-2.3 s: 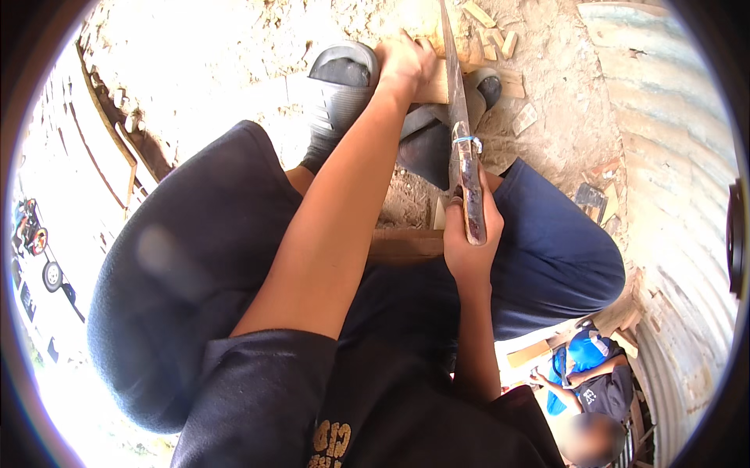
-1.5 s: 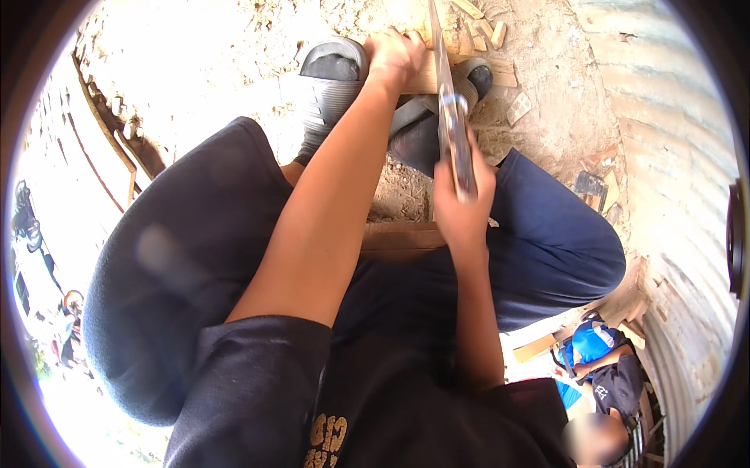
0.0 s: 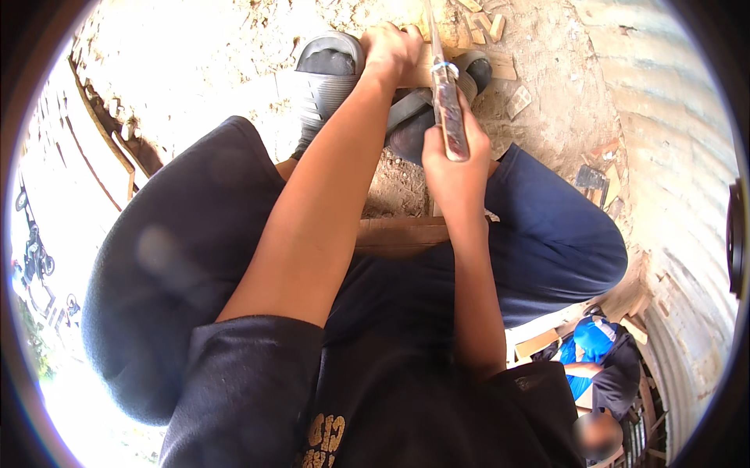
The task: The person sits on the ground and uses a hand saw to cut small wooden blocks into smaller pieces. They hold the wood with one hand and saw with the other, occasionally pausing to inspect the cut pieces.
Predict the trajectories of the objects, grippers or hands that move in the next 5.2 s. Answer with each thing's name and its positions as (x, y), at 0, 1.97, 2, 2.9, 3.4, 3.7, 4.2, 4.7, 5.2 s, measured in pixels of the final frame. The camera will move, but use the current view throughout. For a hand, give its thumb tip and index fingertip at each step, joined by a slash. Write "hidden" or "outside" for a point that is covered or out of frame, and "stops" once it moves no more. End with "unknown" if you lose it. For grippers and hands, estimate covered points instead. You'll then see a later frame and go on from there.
hand saw with wooden handle: (441, 64) (459, 186) (458, 175) (454, 151) (460, 196) (466, 184) (462, 173) (458, 161) (457, 165)
left hand: (403, 47)/(400, 38) (400, 49)/(397, 48) (402, 49)/(399, 48) (397, 48)/(396, 42) (392, 49)/(389, 45) (397, 47)/(396, 42) (395, 48)/(396, 43) (390, 44)/(388, 40) (396, 31)/(388, 26)
right hand: (435, 134)/(452, 86) (458, 258)/(475, 212) (459, 268)/(478, 222) (455, 252)/(471, 205) (465, 288)/(480, 244) (469, 267)/(486, 225) (465, 257)/(482, 211) (464, 257)/(474, 210) (455, 255)/(472, 211)

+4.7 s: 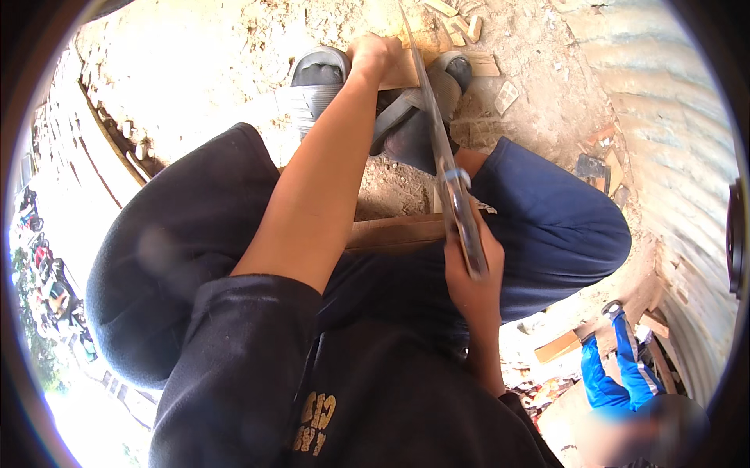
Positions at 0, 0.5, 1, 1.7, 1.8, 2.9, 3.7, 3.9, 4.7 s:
hand saw with wooden handle: (444, 150) (443, 153) (447, 144) (463, 185) (467, 181) (456, 187) (453, 167) (455, 175) (447, 143)
left hand: (381, 55)/(379, 52) (384, 41)/(378, 38) (400, 86)/(387, 42) (405, 76)/(393, 45) (408, 78)/(397, 46) (404, 82)/(396, 46) stops
right hand: (459, 244)/(465, 197) (450, 243)/(462, 197) (461, 225)/(463, 196) (477, 277)/(481, 243) (480, 279)/(486, 241) (474, 281)/(480, 238) (461, 258)/(471, 217) (466, 273)/(475, 231) (457, 240)/(463, 203)

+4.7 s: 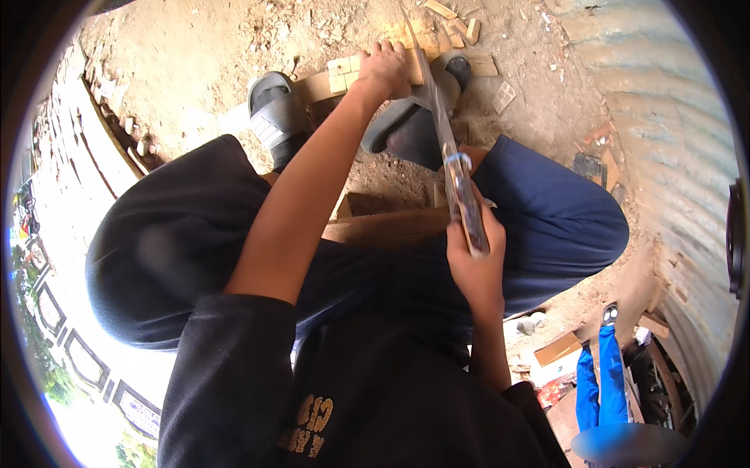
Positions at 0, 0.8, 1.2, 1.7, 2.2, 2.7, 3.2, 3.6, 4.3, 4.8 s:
hand saw with wooden handle: (446, 135) (448, 145) (444, 141) (433, 88) (427, 83) (442, 149) (442, 137) (458, 153) (447, 156) (447, 154)
left hand: (401, 82)/(392, 50) (400, 83)/(387, 49) (397, 84)/(388, 49) (405, 86)/(394, 50) (401, 87)/(392, 54) (406, 82)/(394, 43) (399, 76)/(388, 44) (408, 65)/(388, 37) (389, 79)/(382, 44) (383, 76)/(381, 43)
right hand: (458, 228)/(463, 193) (458, 233)/(468, 192) (453, 217)/(461, 179) (447, 160)/(450, 130) (442, 158)/(442, 143) (453, 218)/(459, 177) (449, 227)/(461, 186) (465, 243)/(469, 208) (460, 247)/(468, 208) (459, 236)/(470, 202)

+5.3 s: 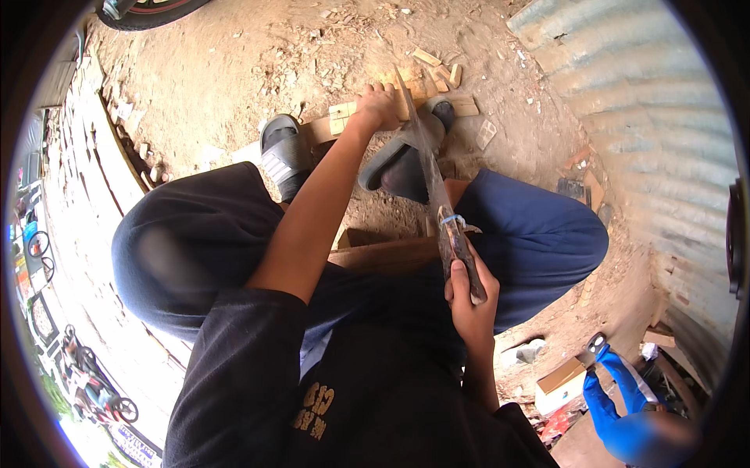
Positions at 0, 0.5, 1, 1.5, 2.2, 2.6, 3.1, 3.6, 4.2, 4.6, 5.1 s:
hand saw with wooden handle: (438, 193) (434, 176) (438, 189) (441, 185) (437, 187) (432, 174) (435, 186) (432, 163) (418, 144) (415, 142) (406, 118)
left hand: (402, 124)/(384, 90) (407, 115)/(384, 93) (403, 121)/(384, 91) (399, 119)/(383, 92) (405, 118)/(383, 94) (404, 118)/(381, 93) (405, 120)/(379, 92) (394, 122)/(384, 93) (391, 128)/(384, 100) (396, 127)/(389, 97) (386, 87)/(383, 92)
right hand: (451, 265)/(457, 237) (448, 245)/(452, 224) (450, 256)/(455, 234) (454, 256)/(459, 233) (451, 254)/(455, 231) (443, 239)/(448, 216) (445, 253)/(451, 227) (445, 219)/(443, 201) (426, 195)/(431, 171) (425, 194)/(432, 169) (414, 171)/(422, 148)

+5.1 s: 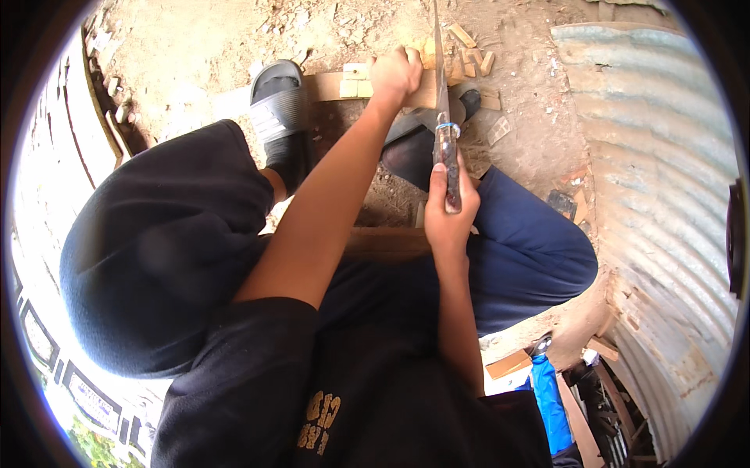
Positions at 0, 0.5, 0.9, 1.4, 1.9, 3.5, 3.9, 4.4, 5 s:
hand saw with wooden handle: (443, 105) (446, 100) (450, 89) (445, 122) (453, 83) (446, 128) (451, 112) (453, 83) (450, 106)
left hand: (413, 55)/(405, 59) (418, 63)/(408, 74) (421, 63)/(414, 72) (421, 63)/(410, 72) (425, 64)/(415, 73) (418, 65)/(407, 76) stops
right hand: (437, 167)/(450, 143) (442, 158)/(456, 135) (454, 152)/(454, 137) (446, 179)/(454, 160) (450, 141)/(454, 126) (446, 164)/(454, 142) (451, 170)/(455, 148) (449, 148)/(452, 133) (445, 162)/(455, 139)

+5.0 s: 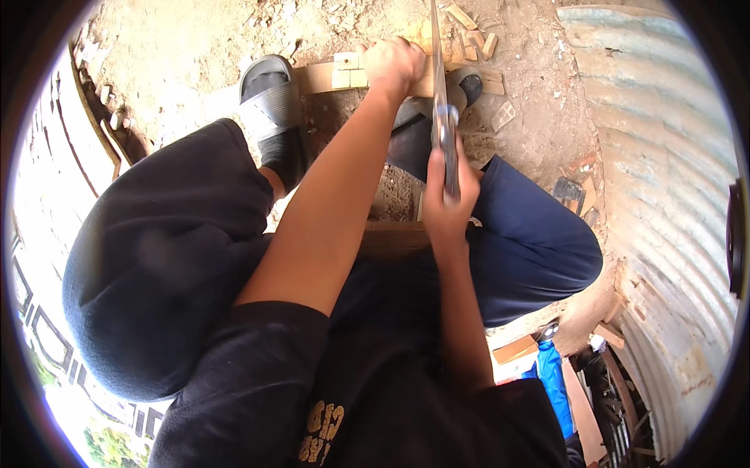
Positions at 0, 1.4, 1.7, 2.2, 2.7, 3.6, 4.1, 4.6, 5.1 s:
hand saw with wooden handle: (441, 94) (440, 78) (442, 116) (439, 75) (441, 116) (439, 81) (443, 128) (442, 74) (443, 127)
right hand: (437, 154)/(449, 128) (438, 140)/(446, 117) (438, 178)/(451, 150) (433, 133)/(446, 107) (436, 166)/(448, 139) (434, 143)/(440, 124) (439, 185)/(451, 157) (437, 140)/(443, 119) (437, 178)/(448, 152)

